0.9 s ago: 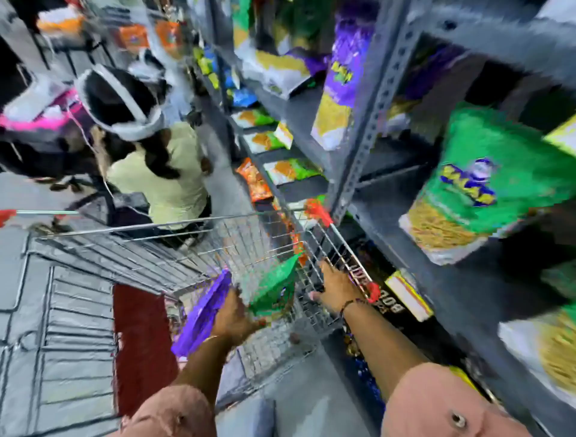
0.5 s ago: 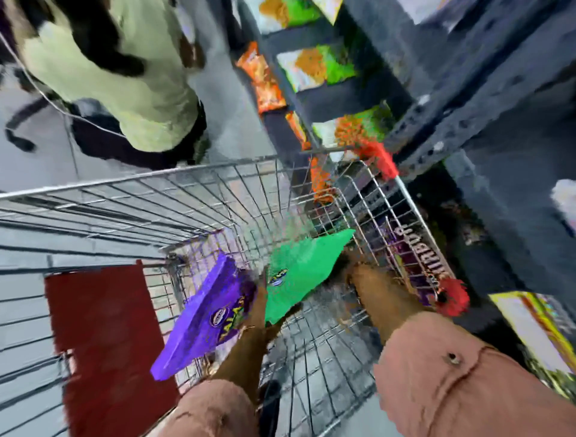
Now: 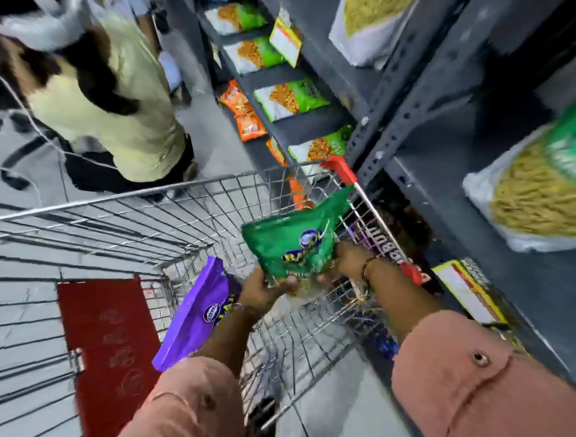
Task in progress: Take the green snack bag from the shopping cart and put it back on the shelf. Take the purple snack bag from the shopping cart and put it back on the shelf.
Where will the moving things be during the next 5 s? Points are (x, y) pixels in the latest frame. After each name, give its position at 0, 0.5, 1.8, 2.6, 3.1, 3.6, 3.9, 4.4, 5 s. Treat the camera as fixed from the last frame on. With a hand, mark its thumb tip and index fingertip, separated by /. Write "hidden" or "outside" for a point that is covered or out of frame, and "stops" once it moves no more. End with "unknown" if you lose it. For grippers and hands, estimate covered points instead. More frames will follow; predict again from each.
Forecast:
green Balaji Ratlami Sev bag: (300, 250) outside hidden hidden hidden hidden hidden hidden hidden
purple Balaji Aloo Sev bag: (200, 313) (200, 313) (200, 313) (200, 313) (213, 313) (219, 287) (251, 243) hidden hidden

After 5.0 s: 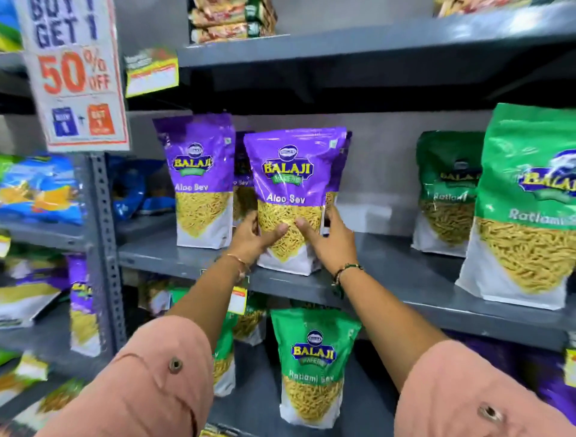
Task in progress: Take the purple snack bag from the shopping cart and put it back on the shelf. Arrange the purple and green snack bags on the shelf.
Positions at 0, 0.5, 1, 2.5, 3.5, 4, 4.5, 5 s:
green Balaji Ratlami Sev bag: (531, 207) (531, 207) (531, 207) (501, 201) (460, 195) (462, 196) (463, 194) (458, 194)
left hand: (285, 232)/(277, 218) (279, 260)/(270, 240) (221, 236)/(160, 204) (560, 249)/(476, 200) (549, 281)/(481, 218) (551, 285)/(467, 221) (545, 285)/(467, 221) (543, 283)/(472, 222)
right hand: (295, 218)/(313, 211) (284, 259)/(307, 231) (262, 253)/(312, 215) outside outside outside/(575, 174) outside outside

